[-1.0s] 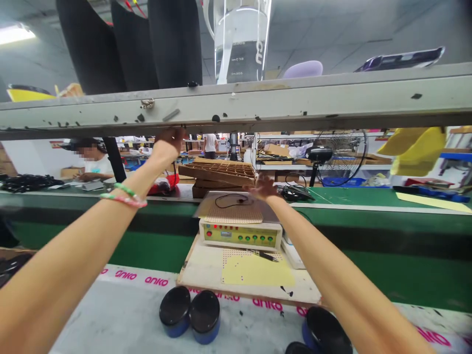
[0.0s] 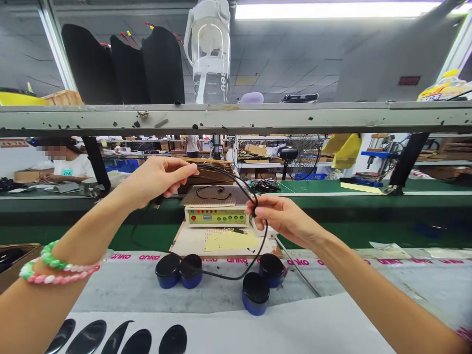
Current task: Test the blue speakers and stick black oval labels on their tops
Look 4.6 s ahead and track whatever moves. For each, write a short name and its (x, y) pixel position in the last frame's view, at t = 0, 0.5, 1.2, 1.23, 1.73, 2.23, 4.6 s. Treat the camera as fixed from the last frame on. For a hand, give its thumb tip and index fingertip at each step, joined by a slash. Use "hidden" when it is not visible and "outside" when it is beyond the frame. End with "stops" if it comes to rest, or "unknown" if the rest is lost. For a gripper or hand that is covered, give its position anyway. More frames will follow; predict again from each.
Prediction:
black USB cable: (240, 187) (221, 241) (219, 261) (219, 261) (223, 260) (223, 260) hidden
left hand: (197, 170)/(195, 176) (208, 186)/(208, 190) (168, 179)/(168, 180) (168, 179)/(168, 180) (163, 178)/(163, 177) (162, 178)/(162, 177) (269, 176)/(266, 172)
right hand: (257, 207)/(249, 207) (260, 191)/(260, 189) (252, 201)/(253, 199) (251, 201)/(253, 199) (256, 199)/(256, 198) (256, 203)/(257, 201) unknown

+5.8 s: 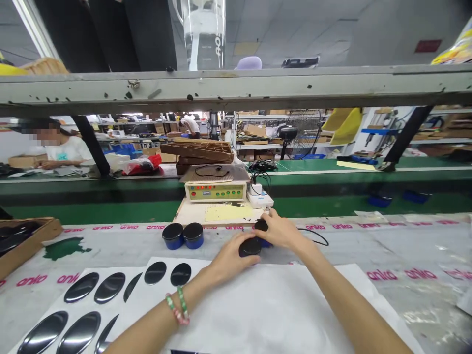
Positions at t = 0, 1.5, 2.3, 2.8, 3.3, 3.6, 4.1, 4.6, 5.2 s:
black USB cable: (317, 234) (286, 221) (290, 220) stops
blue round speaker: (263, 229) (222, 224) (244, 240) (229, 243) (229, 243) (226, 240) (169, 289) (219, 322) (216, 317)
blue round speaker: (250, 248) hidden (213, 237) stops
black oval label: hidden (167, 292) (167, 292) (167, 292) (167, 292) (167, 292) (162, 302) (217, 268) (196, 289)
white label backing sheet: (269, 307) (269, 307) (269, 307) (269, 294) (255, 283) stops
left hand: (256, 254)/(253, 232) (226, 237)/(217, 205) (223, 273)/(229, 250) (260, 324)/(266, 304) (210, 263)/(213, 245) (233, 259)/(226, 229) (164, 280)/(162, 277) outside/(219, 296) (223, 347)/(208, 282)
right hand: (260, 226)/(264, 220) (244, 224)/(241, 218) (244, 246)/(235, 233) (226, 244)/(226, 231) (282, 263)/(284, 266) outside/(200, 335) (194, 333)/(181, 322) (254, 296)/(262, 301) (228, 294)/(235, 314)

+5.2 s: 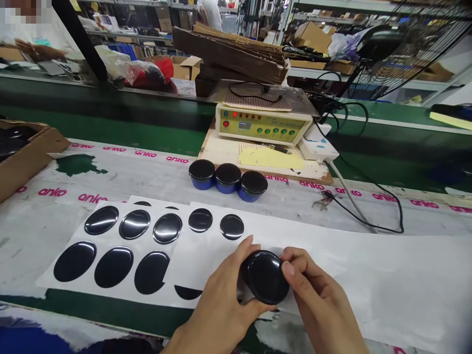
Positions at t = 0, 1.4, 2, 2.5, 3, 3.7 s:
blue round speaker: (264, 278) (198, 169) (161, 128) stops
blue round speaker: (253, 186) (253, 186) (258, 184) (197, 225) (249, 266) (247, 267)
black oval label: (267, 276) (198, 164) (160, 122) stops
black oval label: (232, 226) (232, 226) (232, 226) (230, 232) (297, 256) (262, 262)
white label backing sheet: (339, 270) hidden (322, 266) stops
left hand: (267, 301)/(250, 237) (221, 181)/(217, 164) (260, 191)/(265, 165) (186, 222)/(190, 211) (247, 279)/(238, 230) (254, 287)/(237, 231)

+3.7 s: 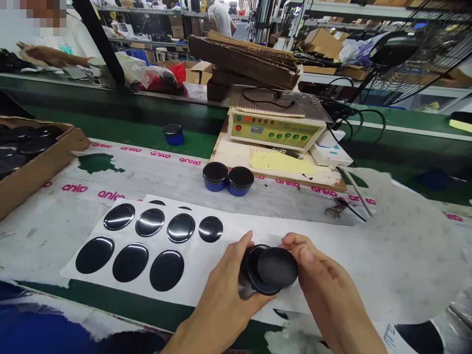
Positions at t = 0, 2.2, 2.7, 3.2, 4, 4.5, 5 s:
blue round speaker: (260, 270) (200, 114) (173, 118) stops
blue round speaker: (240, 181) (240, 181) (249, 191) (255, 257) (267, 274) (267, 274) (255, 274)
black oval label: (277, 266) (200, 109) (172, 112) stops
black oval label: (210, 229) (210, 229) (210, 229) (224, 234) (265, 250) (295, 262) (258, 273)
white label backing sheet: (339, 261) hidden (379, 289) stops
left hand: (267, 291)/(251, 234) (216, 142)/(213, 127) (252, 218)/(259, 184) (232, 256)/(234, 228) unknown

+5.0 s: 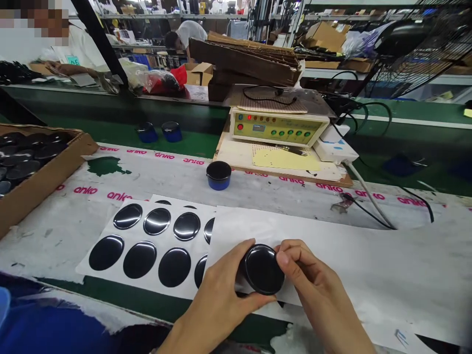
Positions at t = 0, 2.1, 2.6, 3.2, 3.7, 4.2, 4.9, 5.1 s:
blue round speaker: (261, 270) hidden (191, 123) stops
blue round speaker: (219, 175) (219, 175) (219, 175) (219, 175) (234, 221) (265, 276) (271, 277) (272, 278)
black oval label: (264, 268) hidden (190, 117) stops
black oval label: hidden hidden hidden (270, 286) (265, 283) (325, 279) (275, 276) (275, 276)
white sheet of black oval labels: hidden hidden (345, 294) (296, 261) (260, 254) stops
left hand: (267, 295)/(252, 241) (261, 116)/(254, 105) (231, 278)/(237, 247) (151, 198)/(150, 189) (242, 229)/(226, 201) (268, 293)/(262, 241) (277, 299)/(254, 236) (279, 301)/(254, 235)

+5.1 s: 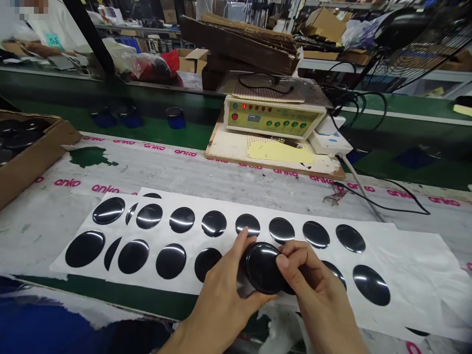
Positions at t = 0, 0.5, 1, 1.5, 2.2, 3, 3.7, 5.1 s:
black USB cable: (398, 187) (398, 187) (377, 165) (355, 142) (407, 90) (401, 196) outside hidden
blue round speaker: (263, 268) (261, 268) (264, 266) (221, 186) (183, 112) stops
blue round speaker: (355, 154) (355, 154) (355, 154) (355, 154) (409, 139) (242, 246) (262, 251) (289, 265)
black oval label: (265, 267) (265, 266) (268, 265) (220, 177) (182, 106) stops
left hand: (269, 291)/(246, 228) (269, 286)/(246, 227) (265, 284)/(255, 232) unknown
right hand: (280, 255)/(288, 277) (279, 253)/(287, 274) (281, 254)/(290, 273) (402, 146)/(402, 150) (425, 137)/(431, 114) (290, 233)/(291, 215) (367, 289)/(351, 295) unknown

